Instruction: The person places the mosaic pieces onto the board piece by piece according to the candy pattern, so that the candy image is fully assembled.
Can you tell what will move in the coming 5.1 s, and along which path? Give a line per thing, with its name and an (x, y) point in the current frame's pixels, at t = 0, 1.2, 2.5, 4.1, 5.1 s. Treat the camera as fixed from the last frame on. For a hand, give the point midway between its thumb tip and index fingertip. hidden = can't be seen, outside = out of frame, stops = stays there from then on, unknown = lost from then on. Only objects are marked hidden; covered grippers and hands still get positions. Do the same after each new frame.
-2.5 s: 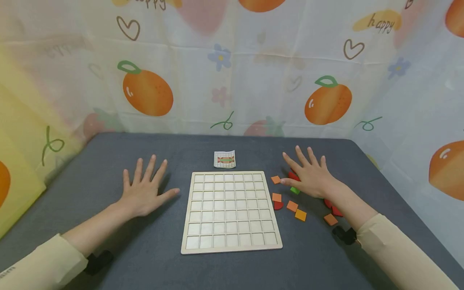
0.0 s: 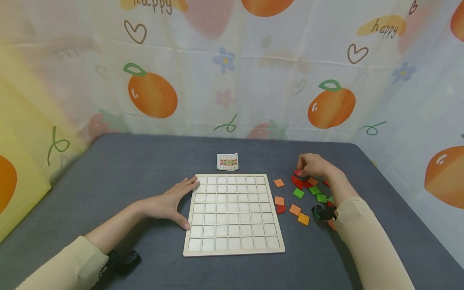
red quarter-circle tile: (298, 172) (264, 193) (265, 198) stops
right hand: (293, 173) (258, 190) (259, 195) (274, 180) (275, 184)

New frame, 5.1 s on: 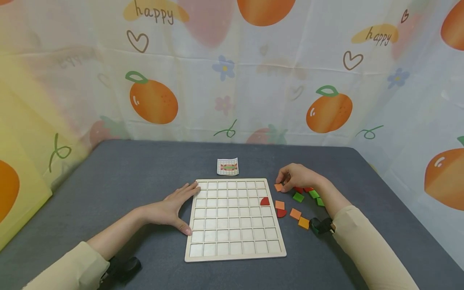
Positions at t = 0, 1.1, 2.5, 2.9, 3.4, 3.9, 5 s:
orange square tile: (279, 187) (280, 185) (267, 210) stops
right hand: (275, 188) (275, 184) (260, 206) (260, 207) (260, 208) (260, 207) (275, 192)

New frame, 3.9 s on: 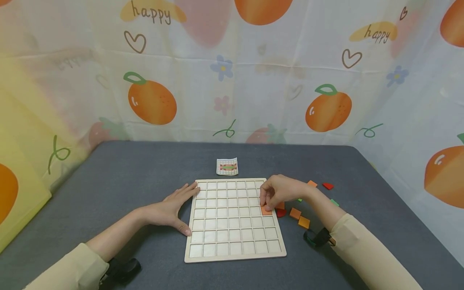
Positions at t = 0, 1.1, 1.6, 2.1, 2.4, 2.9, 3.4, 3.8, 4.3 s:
red quarter-circle tile: (281, 213) (281, 213) (281, 213) (281, 213) (280, 213) (281, 212) (279, 207) (271, 208) (267, 213)
right hand: (259, 207) (274, 192) (278, 199) (275, 212) (275, 212) (277, 213) (273, 209) (265, 209) (260, 212)

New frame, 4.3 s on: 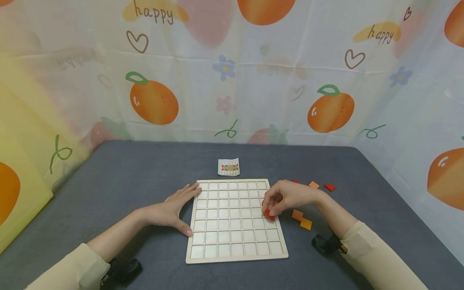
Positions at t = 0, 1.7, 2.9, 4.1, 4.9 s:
right hand: (262, 213) (263, 220) (288, 173) (294, 180) (286, 181)

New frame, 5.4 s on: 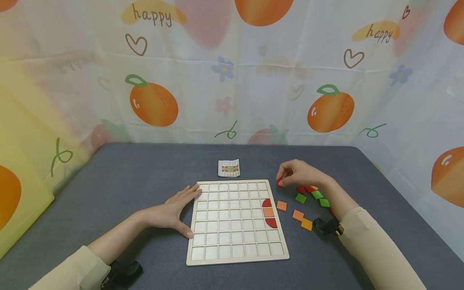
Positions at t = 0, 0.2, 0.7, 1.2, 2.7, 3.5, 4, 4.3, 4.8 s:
red quarter-circle tile: (280, 182) (272, 186) (261, 192) (259, 197) (259, 223) stops
right hand: (273, 183) (267, 186) (254, 193) (251, 197) (254, 217) (255, 219) (255, 220) (251, 212) (262, 183)

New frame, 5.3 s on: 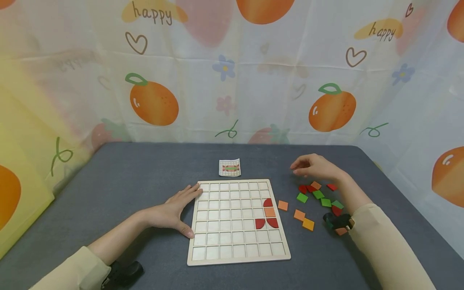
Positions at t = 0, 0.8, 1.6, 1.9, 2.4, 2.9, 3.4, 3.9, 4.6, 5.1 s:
red quarter-circle tile: (332, 187) (332, 187) (332, 187) (331, 186) (326, 178) (296, 174) (277, 182) (260, 195) (256, 203) (258, 204)
right hand: (287, 171) (302, 180) (328, 186) (327, 188) (318, 177) (291, 174) (270, 180) (253, 192) (249, 199) (250, 201)

